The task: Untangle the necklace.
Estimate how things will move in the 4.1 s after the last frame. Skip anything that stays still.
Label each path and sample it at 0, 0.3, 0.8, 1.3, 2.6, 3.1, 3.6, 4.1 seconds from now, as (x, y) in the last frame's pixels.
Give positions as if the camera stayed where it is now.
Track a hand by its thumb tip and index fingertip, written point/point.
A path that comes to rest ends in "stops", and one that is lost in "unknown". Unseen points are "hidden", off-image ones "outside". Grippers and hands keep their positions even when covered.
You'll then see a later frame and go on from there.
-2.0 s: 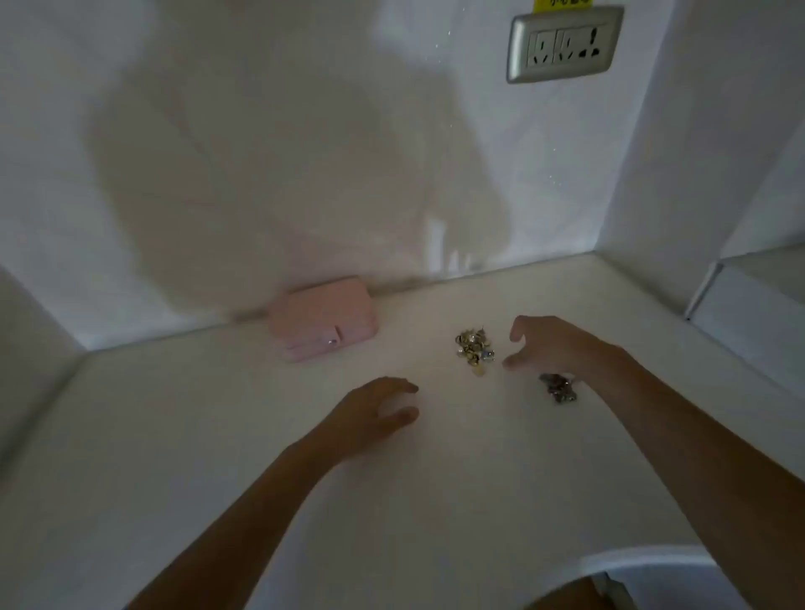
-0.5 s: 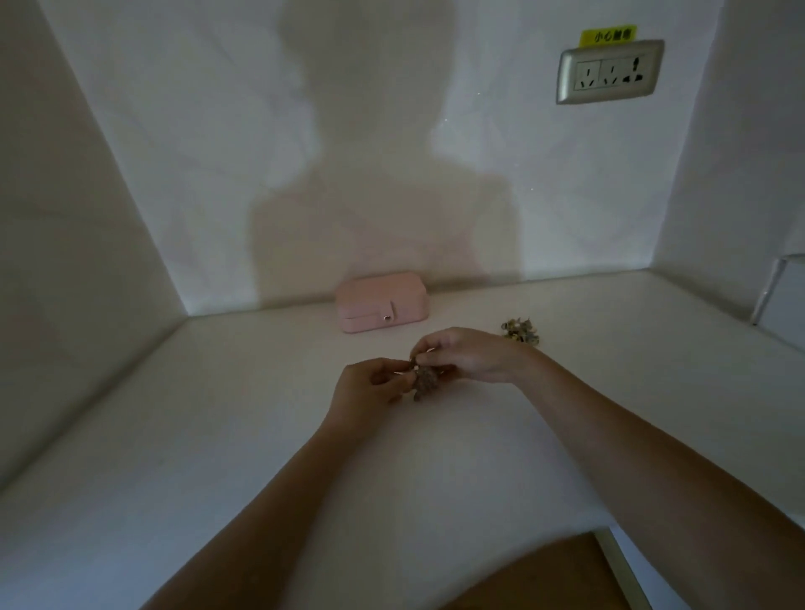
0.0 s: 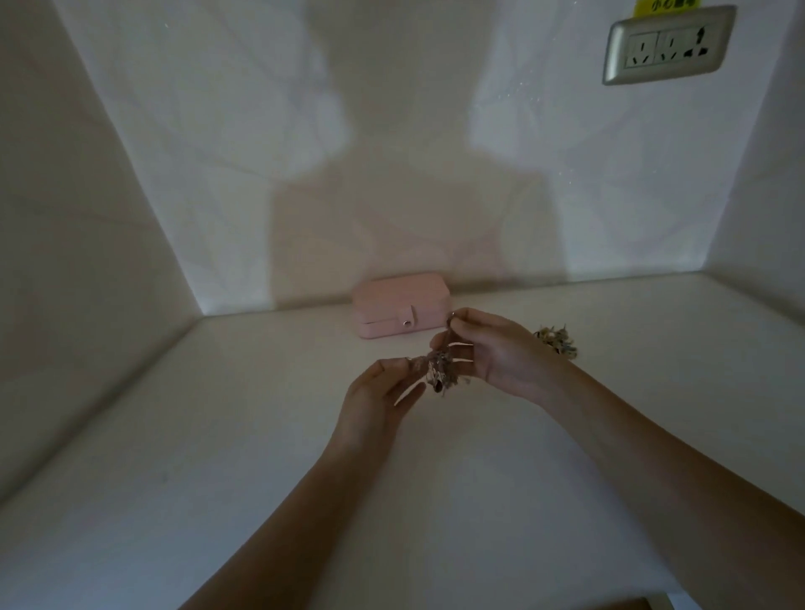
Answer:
tangled chain necklaces with pendants: (440, 371) (437, 358) (408, 387) (417, 391) (434, 386) (419, 407) (439, 407) (419, 404)
left hand: (405, 365)/(413, 367) (396, 357)/(412, 359) (393, 355)/(406, 375) (401, 368)/(407, 366) (419, 371)/(422, 379) (417, 383)/(425, 376) (450, 385)/(444, 390) (420, 378)/(418, 388)
right hand: (447, 324)/(448, 327) (442, 328)/(439, 336) (424, 400)/(418, 386) (425, 381)/(421, 376) (428, 371)/(421, 369) (427, 373)/(426, 374) (430, 358)/(418, 364) (413, 390)/(419, 374)

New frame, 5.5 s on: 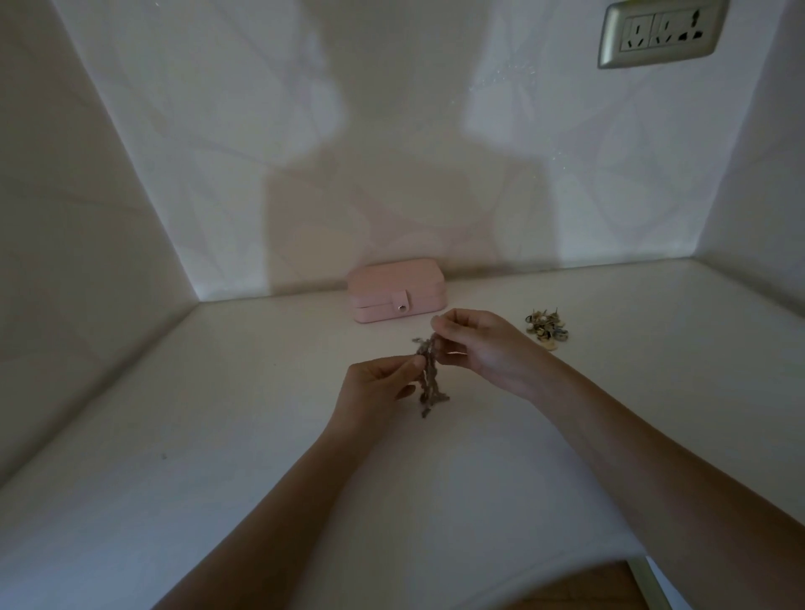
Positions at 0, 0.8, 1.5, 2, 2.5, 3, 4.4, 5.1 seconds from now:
tangled chain necklaces with pendants: (429, 377) (427, 384) (426, 373) (420, 400) (425, 370) (416, 355) (436, 363) (421, 372)
left hand: (422, 359)/(434, 360) (412, 347)/(424, 360) (397, 337)/(412, 357) (408, 339)/(416, 352) (404, 322)/(407, 349) (384, 321)/(400, 341) (431, 337)/(422, 352) (400, 325)/(402, 342)
right hand: (429, 323)/(433, 335) (422, 360)/(414, 351) (419, 357)/(410, 356) (413, 386)/(410, 371) (431, 346)/(430, 340) (424, 321)/(411, 328) (452, 316)/(448, 320) (428, 362)/(426, 349)

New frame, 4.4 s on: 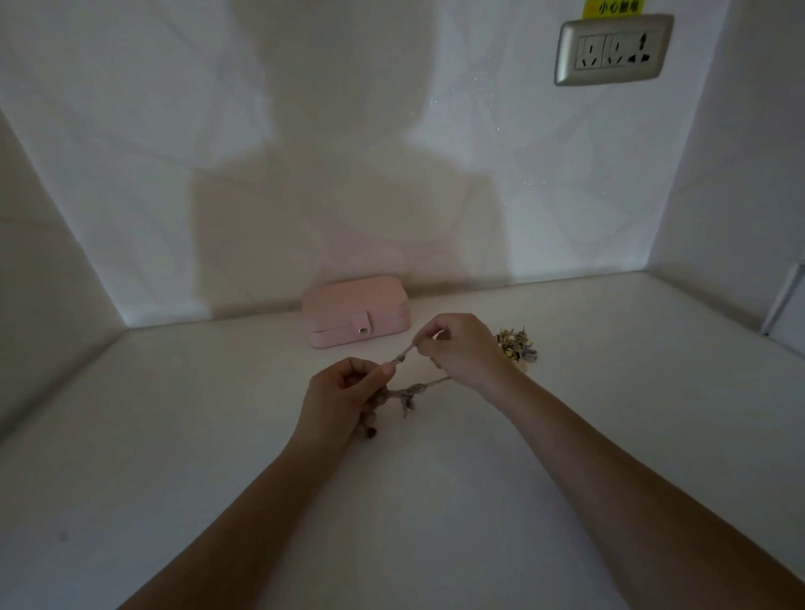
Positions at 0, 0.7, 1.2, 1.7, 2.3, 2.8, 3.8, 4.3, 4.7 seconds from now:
tangled chain necklaces with pendants: (402, 394) (386, 405) (380, 403) (402, 377) (405, 369) (387, 375) (385, 421) (408, 412) (407, 468)
left hand: (397, 366)/(387, 383) (361, 352)/(365, 372) (345, 344)/(353, 379) (377, 362)/(388, 363) (376, 371)/(392, 365) (401, 375)/(393, 373) (362, 357)/(342, 378) (358, 346)/(336, 372) (357, 362)/(383, 331)
right hand: (418, 340)/(414, 344) (393, 394)/(391, 380) (397, 394)/(388, 392) (400, 353)/(391, 356) (410, 347)/(411, 349) (395, 370)/(385, 360) (420, 360)/(404, 344) (445, 300)/(459, 335) (410, 375)/(382, 370)

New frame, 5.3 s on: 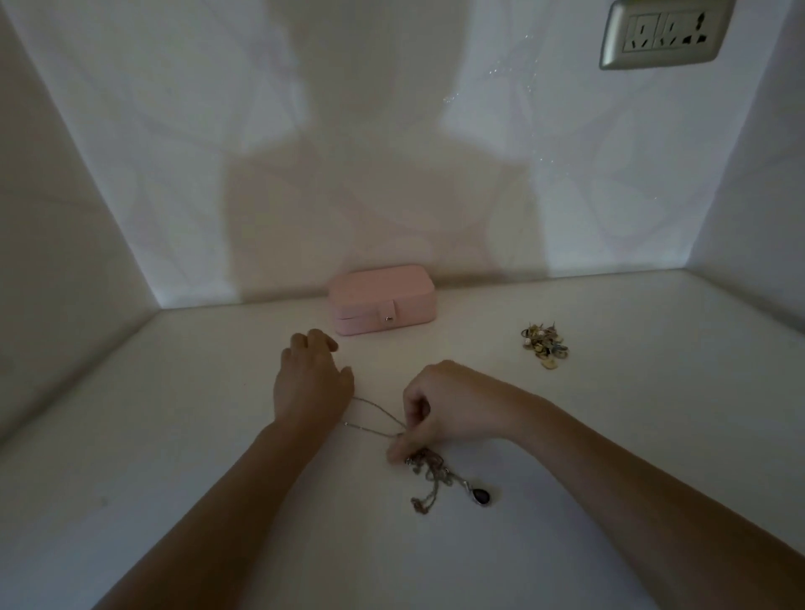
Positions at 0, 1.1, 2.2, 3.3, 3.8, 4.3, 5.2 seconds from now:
tangled chain necklaces with pendants: (429, 465) (435, 368) (446, 360) (406, 357) (404, 364) (407, 361) (436, 375)
left hand: (342, 364)/(332, 348) (417, 376)/(428, 341) (428, 363)/(428, 345) (383, 333)/(381, 352) (387, 335)/(409, 339) (401, 350)/(417, 337) (415, 355)/(414, 365)
right hand: (383, 457)/(415, 435) (445, 348)/(439, 350) (443, 322)/(437, 331) (436, 355)/(436, 355) (413, 366)/(409, 363) (408, 359)/(413, 368) (419, 361)/(413, 348)

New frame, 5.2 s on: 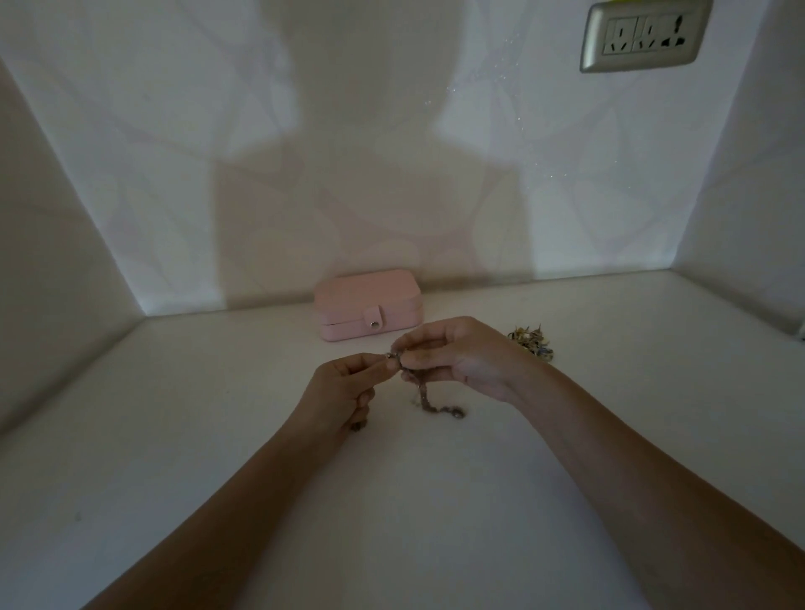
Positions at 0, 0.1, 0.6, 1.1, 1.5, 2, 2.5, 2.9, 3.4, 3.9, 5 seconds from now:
tangled chain necklaces with pendants: (418, 381) (413, 389) (403, 376) (404, 379) (405, 373) (405, 376) (411, 387) (398, 384) (399, 391) (400, 394) (414, 371)
left hand: (397, 361)/(396, 371) (396, 364)/(396, 371) (390, 364)/(384, 372) (386, 383)/(406, 373) (403, 367)/(390, 369) (394, 375)/(409, 356) (396, 367)/(405, 366) (396, 365)/(402, 365) (397, 356)/(379, 376) (385, 361)/(400, 339) (384, 361)/(403, 356)
right hand: (401, 367)/(394, 354) (403, 383)/(399, 364) (405, 362)/(394, 352) (410, 349)/(400, 355) (400, 344)/(392, 342) (409, 361)/(396, 364) (395, 362)/(395, 365) (400, 359)/(394, 359) (422, 354)/(411, 352) (374, 378)/(380, 368) (430, 315)/(427, 321)

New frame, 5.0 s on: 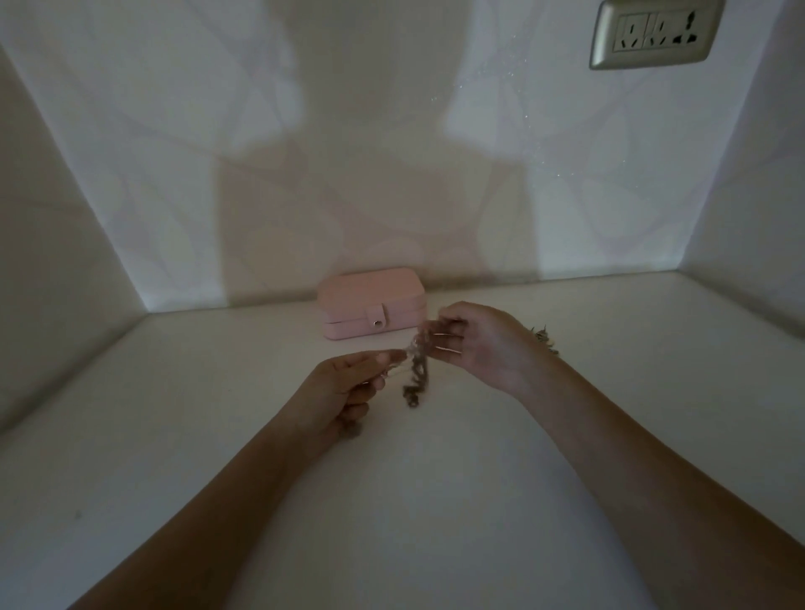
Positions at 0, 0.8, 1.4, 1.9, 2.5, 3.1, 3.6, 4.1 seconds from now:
tangled chain necklaces with pendants: (418, 371) (420, 384) (390, 389) (419, 384) (389, 381) (389, 357) (389, 361) (379, 370)
left hand: (387, 360)/(407, 356) (340, 353)/(316, 384) (383, 402)/(402, 377) (403, 386)/(398, 390) (382, 345)/(388, 381) (362, 336)/(359, 360) (368, 334)/(370, 361) (363, 331)/(376, 367)
right hand: (435, 314)/(432, 321) (475, 322)/(480, 327) (406, 392)/(404, 384) (456, 362)/(437, 366) (405, 381)/(396, 378) (403, 352)/(406, 358) (412, 350)/(414, 364) (385, 386)/(388, 366)

